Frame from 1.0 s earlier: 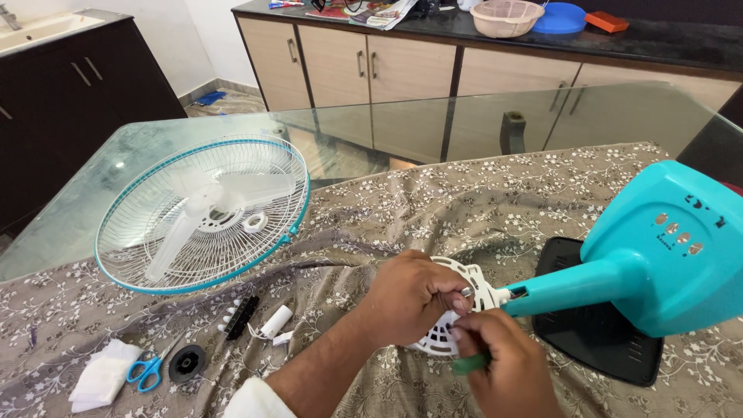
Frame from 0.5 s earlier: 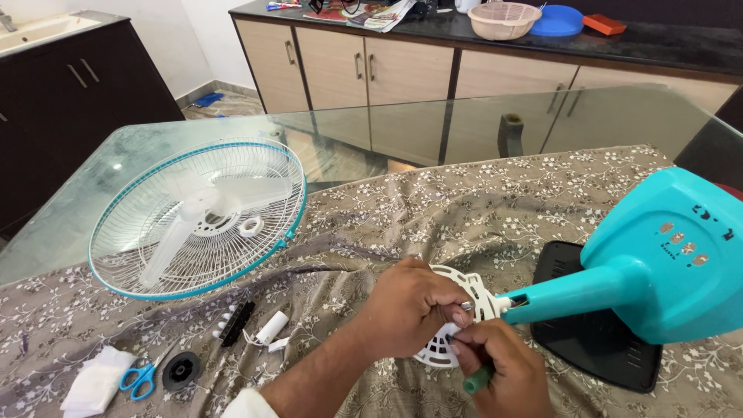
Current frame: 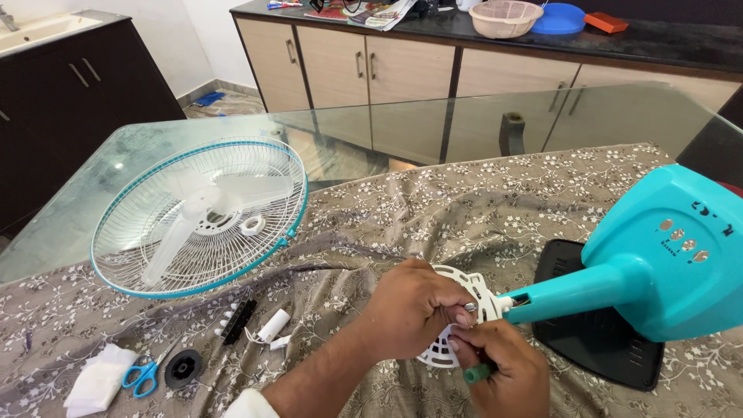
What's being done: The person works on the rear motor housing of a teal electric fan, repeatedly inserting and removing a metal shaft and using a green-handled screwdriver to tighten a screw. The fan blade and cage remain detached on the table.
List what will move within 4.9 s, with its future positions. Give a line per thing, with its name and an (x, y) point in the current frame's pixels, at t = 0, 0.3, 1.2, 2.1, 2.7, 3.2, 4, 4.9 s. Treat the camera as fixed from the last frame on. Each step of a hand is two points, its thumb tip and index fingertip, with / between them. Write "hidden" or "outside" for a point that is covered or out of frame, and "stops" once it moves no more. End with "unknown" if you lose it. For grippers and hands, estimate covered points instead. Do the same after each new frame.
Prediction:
green-handled screwdriver: (478, 373) (479, 377) (467, 383) (480, 368) (468, 378) (469, 391) (469, 392) (533, 318)
right hand: (453, 341)/(457, 331) (455, 343)/(458, 337) (455, 358)/(458, 344) (453, 349)/(464, 346) (457, 351)/(458, 335) (466, 364)/(459, 350) (459, 354)/(464, 352) (552, 307)/(516, 292)

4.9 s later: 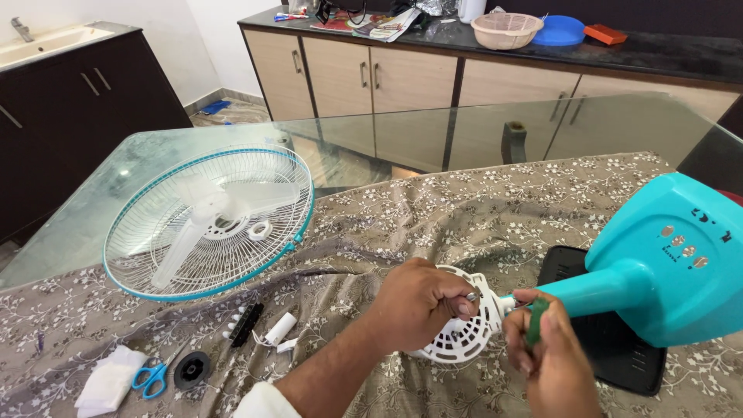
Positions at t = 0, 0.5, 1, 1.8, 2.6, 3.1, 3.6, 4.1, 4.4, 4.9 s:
green-handled screwdriver: (535, 320) (529, 303) (507, 310) (501, 316) (489, 320) (484, 321) (481, 313) (501, 309) (503, 314) (502, 319)
right hand: (554, 309)/(519, 295) (533, 302)/(537, 285) (502, 312)/(535, 276) (492, 328)/(541, 292) (484, 336)/(515, 299) (475, 338)/(503, 311) (477, 325)/(492, 286) (488, 324)/(523, 296) (488, 328)/(528, 297) (487, 325)/(510, 304)

